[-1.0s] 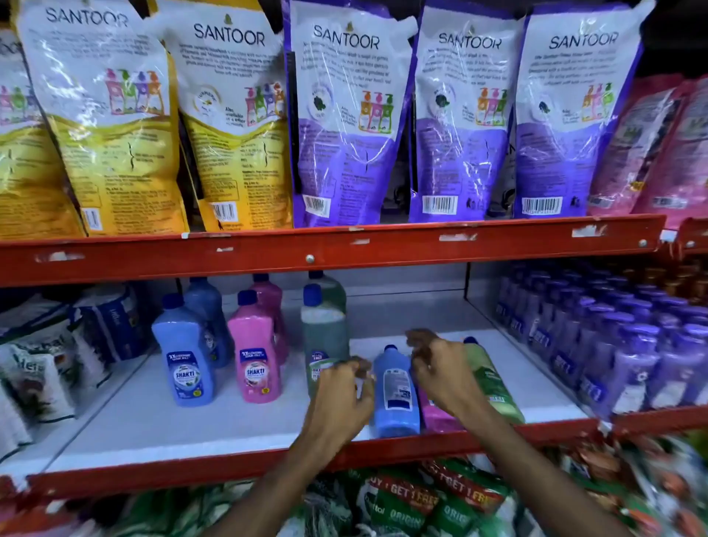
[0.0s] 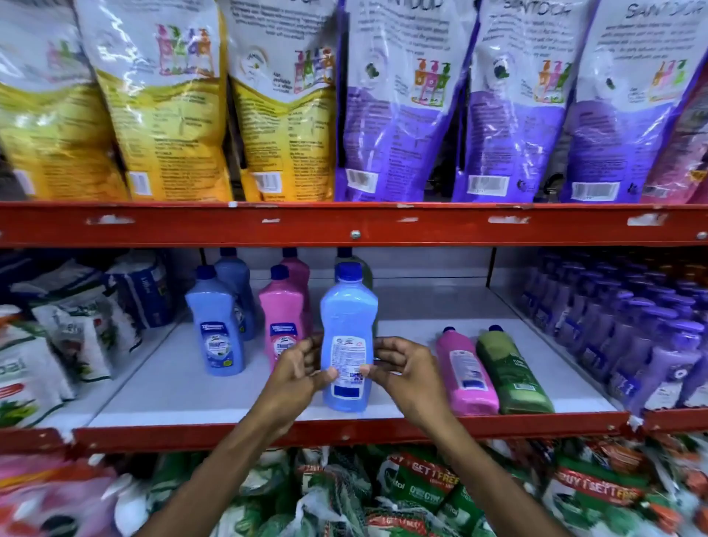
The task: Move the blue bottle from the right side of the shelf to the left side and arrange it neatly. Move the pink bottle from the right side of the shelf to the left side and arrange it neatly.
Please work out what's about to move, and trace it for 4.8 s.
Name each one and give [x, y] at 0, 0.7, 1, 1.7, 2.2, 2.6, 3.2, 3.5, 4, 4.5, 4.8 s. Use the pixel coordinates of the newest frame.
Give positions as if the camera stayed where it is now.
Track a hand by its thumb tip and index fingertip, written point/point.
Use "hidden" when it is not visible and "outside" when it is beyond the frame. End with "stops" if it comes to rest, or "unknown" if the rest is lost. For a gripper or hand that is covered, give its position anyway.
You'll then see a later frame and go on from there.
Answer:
blue Shakti bottle: [348, 341] [205, 346] [199, 352] [198, 356] [193, 361] stops
pink Shakti bottle: [466, 373] [466, 373] [466, 373] [466, 373] [466, 373] [466, 373] [465, 368] [460, 357] [306, 344] [281, 355] [282, 354]
left hand: [338, 373]/[339, 342] [202, 376]/[193, 358] [183, 384]/[182, 379] [196, 391]/[179, 365] [254, 391]/[227, 332] [401, 387]/[385, 338] [476, 367]/[455, 379] [460, 369]/[451, 363] [298, 372]/[300, 345] [255, 385]/[259, 370] [271, 388]/[253, 362]
right hand: [362, 372]/[368, 351] [231, 367]/[227, 344] [227, 376]/[224, 355] [217, 382]/[220, 354] [312, 364]/[318, 316] [446, 372]/[459, 333] [494, 390]/[475, 373] [479, 365]/[476, 365] [322, 370]/[323, 350] [301, 374]/[298, 348] [295, 386]/[295, 352]

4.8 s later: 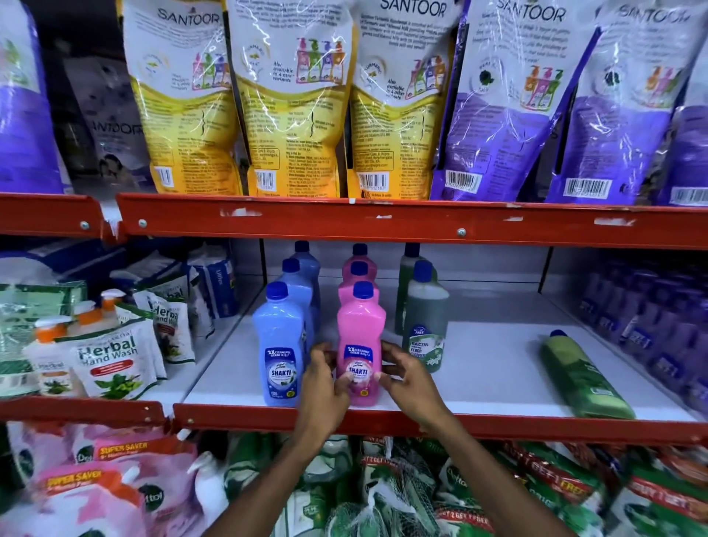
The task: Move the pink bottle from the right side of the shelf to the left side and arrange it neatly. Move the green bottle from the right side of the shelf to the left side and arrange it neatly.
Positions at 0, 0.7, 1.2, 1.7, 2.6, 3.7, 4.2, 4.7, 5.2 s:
green bottle with blue cap: [584, 376] [584, 376] [584, 376] [579, 375] [444, 346] [435, 350] [436, 344] [436, 344] [436, 350]
left hand: [350, 378]/[331, 352] [361, 382]/[330, 341] [497, 391]/[483, 337] [583, 377]/[562, 383] [429, 383]/[419, 345] [440, 380]/[414, 359] [393, 391]/[334, 357] [388, 392]/[343, 361] [320, 385]/[257, 354]
right hand: [374, 376]/[372, 345] [395, 380]/[399, 342] [558, 387]/[566, 342] [609, 379]/[613, 388] [466, 370]/[469, 342] [456, 375]/[446, 349] [402, 381]/[453, 350] [404, 384]/[456, 352] [325, 381]/[387, 352]

